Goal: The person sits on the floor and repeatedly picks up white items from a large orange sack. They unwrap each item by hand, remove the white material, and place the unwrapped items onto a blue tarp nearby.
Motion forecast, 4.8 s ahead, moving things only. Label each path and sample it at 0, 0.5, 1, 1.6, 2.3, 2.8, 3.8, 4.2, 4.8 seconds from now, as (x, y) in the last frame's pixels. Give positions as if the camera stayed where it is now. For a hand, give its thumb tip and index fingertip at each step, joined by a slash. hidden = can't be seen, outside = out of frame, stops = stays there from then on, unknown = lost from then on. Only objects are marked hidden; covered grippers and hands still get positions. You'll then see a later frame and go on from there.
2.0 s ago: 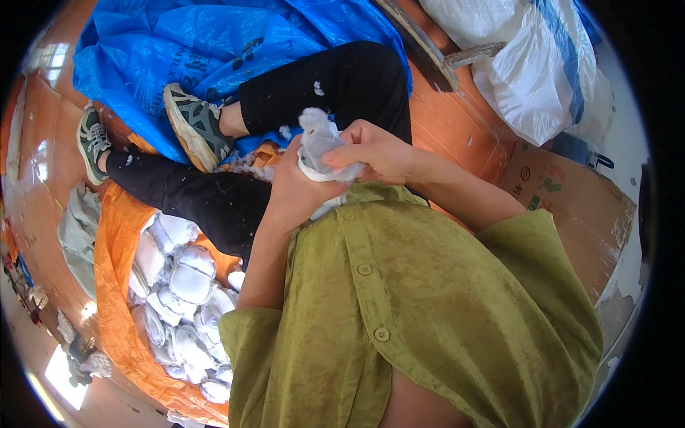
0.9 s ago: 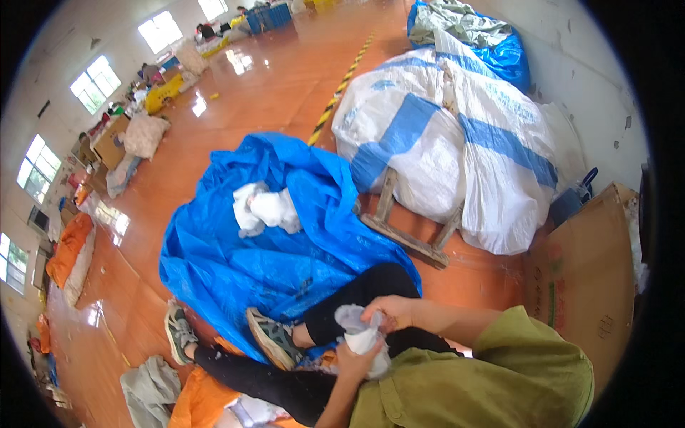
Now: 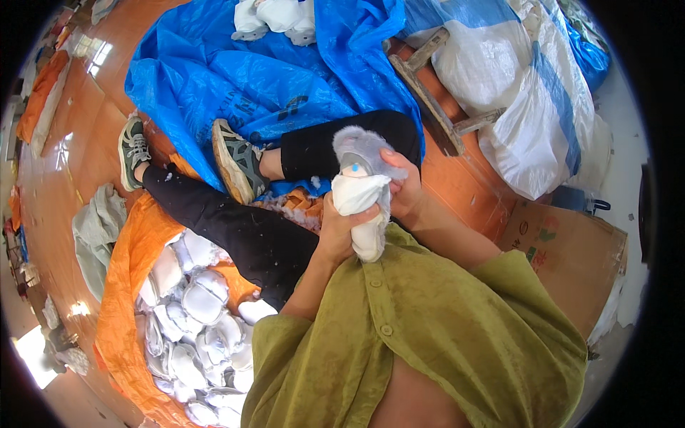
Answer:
white and grey plush toy cover: (362, 193) (365, 206) (355, 197) (348, 196) (370, 204) (365, 217) (358, 217) (360, 193) (353, 192)
left hand: (376, 208)/(370, 181) (380, 229)/(385, 190) (379, 201)/(367, 184) (373, 208)/(361, 192) (388, 233)/(374, 207) (376, 242)/(366, 206) (354, 214)/(356, 195) (375, 218)/(343, 183) (362, 206)/(342, 187)
right hand: (379, 146)/(362, 161) (360, 202)/(383, 198) (349, 156)/(347, 167) (331, 190)/(350, 181) (338, 167)/(355, 182) (335, 182)/(361, 188) (351, 173)/(358, 189) (360, 156)/(356, 169) (357, 161)/(354, 172)

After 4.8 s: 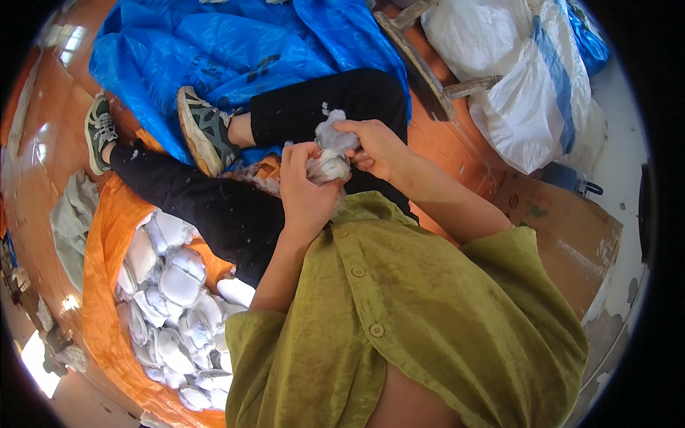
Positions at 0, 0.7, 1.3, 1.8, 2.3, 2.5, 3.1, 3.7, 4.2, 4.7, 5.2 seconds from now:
white and grey plush toy cover: (332, 157) (328, 165) (307, 156) (307, 157) (320, 143) (308, 143) (304, 155) (322, 158) (328, 164) (352, 181) (348, 182)
left hand: (342, 173)/(319, 152) (314, 160)/(317, 147) (304, 155)/(293, 137) (297, 153)/(283, 133) (325, 152)/(301, 137) (304, 152)/(289, 140) (300, 167)/(312, 151) (328, 163)/(305, 155) (339, 188)/(317, 157) (373, 196)/(360, 177) (369, 200)/(341, 181)
right hand: (336, 123)/(333, 136) (318, 149)/(325, 139) (316, 164)/(326, 145) (315, 160)/(322, 151) (327, 136)/(332, 132) (318, 140)/(324, 133) (312, 174)/(323, 173) (309, 142)/(324, 128) (323, 133)/(326, 133) (338, 130)/(326, 139) (334, 144)/(327, 153)

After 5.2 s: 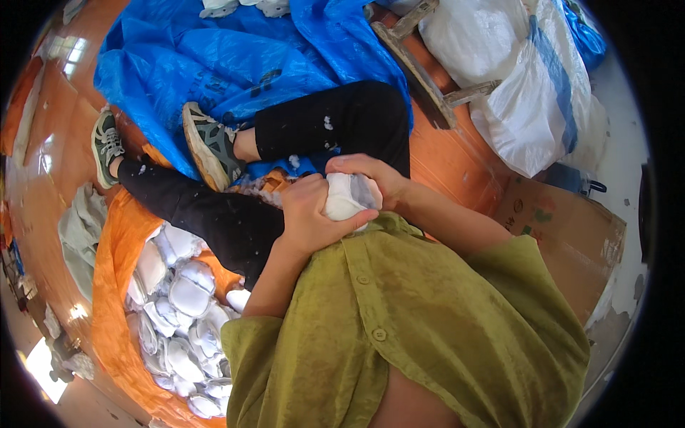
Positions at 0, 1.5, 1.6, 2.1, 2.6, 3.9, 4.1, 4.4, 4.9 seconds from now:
white and grey plush toy cover: (351, 197) (346, 212) (342, 204) (343, 189) (352, 193) (339, 175) stops
left hand: (371, 213)/(344, 196) (330, 205)/(325, 187) (327, 202)/(320, 182) (325, 184)/(320, 176) (347, 208)/(335, 195) (334, 193)/(325, 174) (333, 190)/(325, 181) (321, 183)/(322, 177) (316, 183)/(324, 178)
right hand: (336, 160)/(330, 169) (349, 226)/(344, 214) (351, 212)/(345, 200) (337, 153)/(343, 139) (336, 156)/(341, 141) (352, 150)/(350, 158) (350, 153)/(346, 158) (350, 169)/(337, 170) (355, 163)/(345, 165)

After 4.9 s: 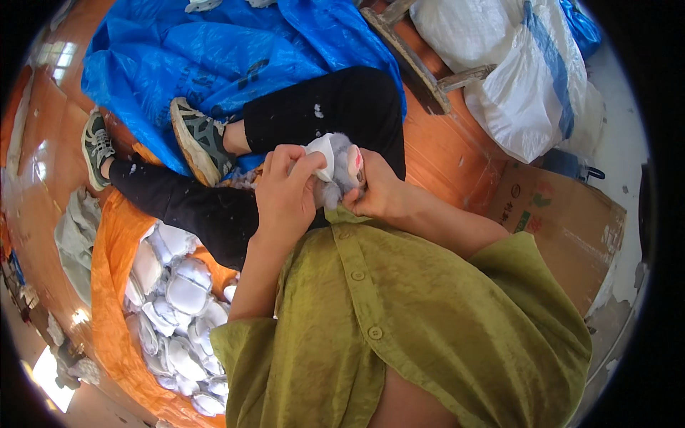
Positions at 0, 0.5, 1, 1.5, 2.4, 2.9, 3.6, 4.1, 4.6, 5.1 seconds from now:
white and grey plush toy cover: (334, 167) (339, 159) (314, 154) (331, 160) (351, 169) (349, 172) (344, 167) (351, 169) (350, 152) (344, 152)
left hand: (308, 173)/(316, 167) (318, 178)/(307, 172) (304, 177)/(294, 150) (320, 172)/(304, 145) (326, 183)/(319, 159) (331, 190)/(318, 165) (324, 184)/(317, 168) (348, 186)/(338, 159) (338, 177)/(345, 166) (324, 183)/(320, 150)
right hand: (348, 151)/(337, 153) (362, 134)/(353, 143) (365, 118)/(363, 104) (345, 132)/(342, 133) (348, 149)/(342, 127) (344, 153)/(337, 142) (333, 141)/(325, 132) (335, 133)/(324, 138) (347, 117)/(339, 108) (344, 115)/(334, 114)

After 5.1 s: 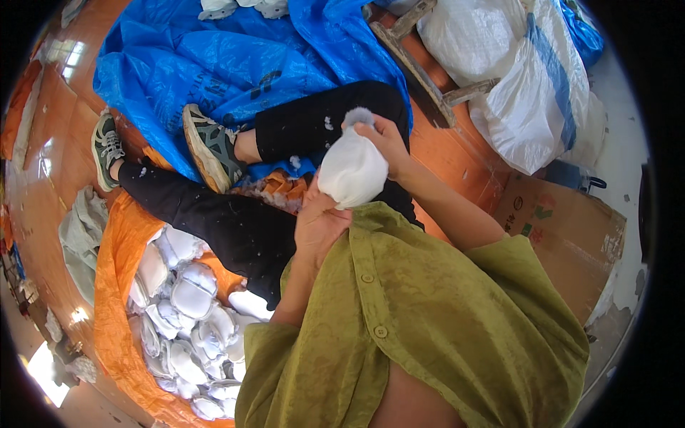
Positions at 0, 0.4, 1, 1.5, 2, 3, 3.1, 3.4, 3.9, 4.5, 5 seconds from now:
white and grey plush toy cover: (353, 164) (351, 162) (328, 180) (296, 160) (329, 184) (329, 179) (327, 179) (325, 185) (321, 174) (334, 187) (332, 182)
left hand: (334, 193)/(330, 161) (331, 190)/(324, 158) (303, 188)/(301, 165) (330, 180)/(299, 161) (304, 171)/(298, 167) (317, 173)/(311, 165) (307, 170)/(303, 163) (291, 163)/(306, 155) (341, 178)/(324, 157) (351, 196)/(332, 174) (345, 184)/(330, 162)
right hand: (353, 128)/(343, 127) (369, 124)/(359, 118) (346, 143)/(344, 130) (337, 170)/(335, 155) (336, 170)/(335, 184) (337, 161)/(340, 156) (334, 170)/(335, 157) (330, 191)/(334, 168) (339, 162)/(334, 143) (345, 183)/(352, 173) (347, 157)/(342, 149)

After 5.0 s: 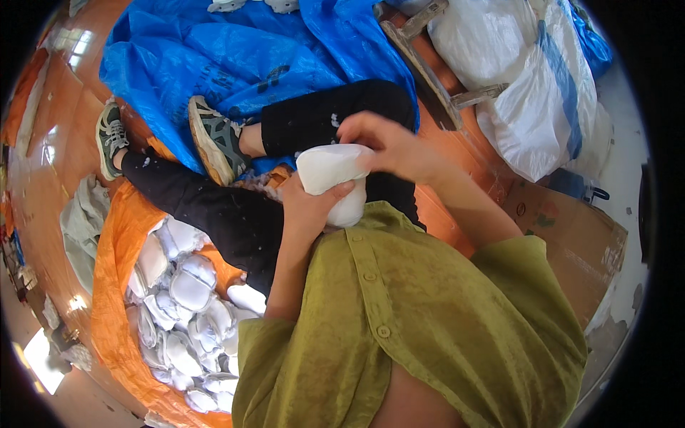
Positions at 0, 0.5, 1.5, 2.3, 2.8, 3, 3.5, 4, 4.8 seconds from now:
white and grey plush toy cover: (335, 180) (332, 158) (331, 161) (312, 113) (210, 14) stops
white and grey plush toy cover: (247, 299) (247, 299) (247, 299) (247, 299) (247, 299) (247, 299) (243, 306) (117, 301) (292, 183)
left hand: (349, 182)/(334, 160) (344, 170)/(321, 151) (285, 160)/(275, 185) (270, 106)/(275, 104) (168, 233)/(160, 239) (224, 278)/(213, 292) (262, 284)/(246, 294) (193, 269)/(189, 266) (302, 177)/(301, 176)
right hand: (351, 155)/(347, 147) (346, 133)/(329, 126) (331, 171)/(333, 139) (409, 98)/(399, 114) (385, 114)/(386, 131) (374, 118)/(378, 128) (378, 121)/(382, 128) (365, 126)/(367, 132) (326, 163)/(322, 163)

